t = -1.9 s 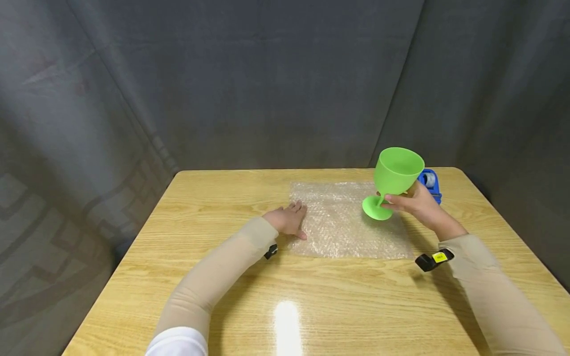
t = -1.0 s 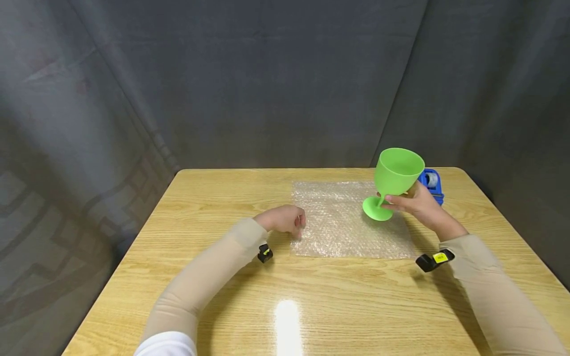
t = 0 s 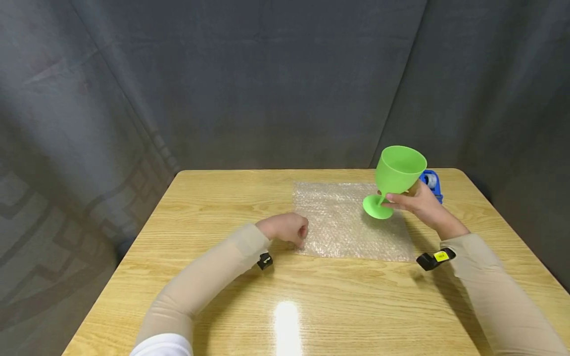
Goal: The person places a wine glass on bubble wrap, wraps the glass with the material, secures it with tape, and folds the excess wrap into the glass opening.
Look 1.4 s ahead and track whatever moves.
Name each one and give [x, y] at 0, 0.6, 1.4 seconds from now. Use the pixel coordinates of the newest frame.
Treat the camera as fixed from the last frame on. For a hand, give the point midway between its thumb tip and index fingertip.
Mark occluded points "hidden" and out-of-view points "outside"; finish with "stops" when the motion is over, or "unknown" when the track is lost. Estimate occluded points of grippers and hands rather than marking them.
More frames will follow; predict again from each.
left hand: [306, 245] [308, 250] [298, 233]

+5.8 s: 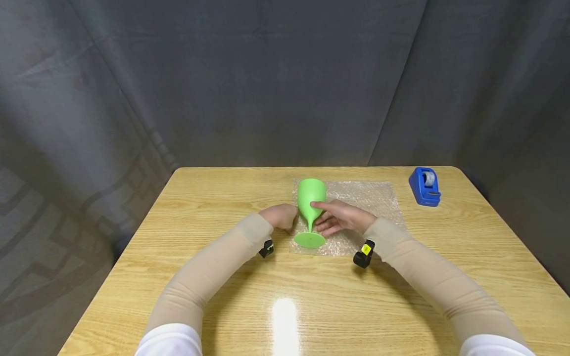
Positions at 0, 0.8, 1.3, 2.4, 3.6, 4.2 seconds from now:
left hand: [297, 232] [297, 233] [296, 232] [306, 203] [316, 210] [318, 210]
right hand: [318, 211] [323, 198] [323, 200] [323, 202] [327, 192] [326, 191]

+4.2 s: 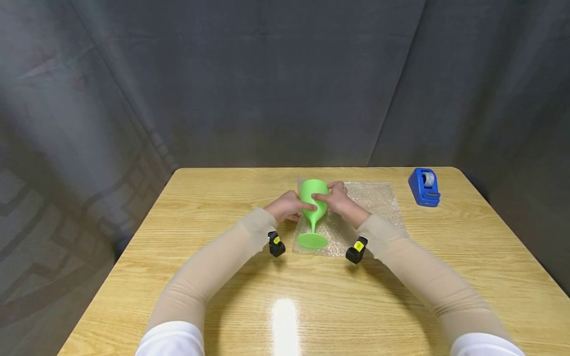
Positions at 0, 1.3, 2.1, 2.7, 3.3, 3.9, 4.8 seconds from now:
clear bubble wrap sheet: [347, 220] [348, 221] [347, 221] [347, 221] [347, 221] [344, 221] [335, 222]
left hand: [318, 210] [323, 202] [323, 203] [310, 201] [310, 203] [312, 204] [305, 203]
right hand: [326, 192] [336, 196] [334, 196] [335, 196] [335, 196] [332, 197] [321, 203]

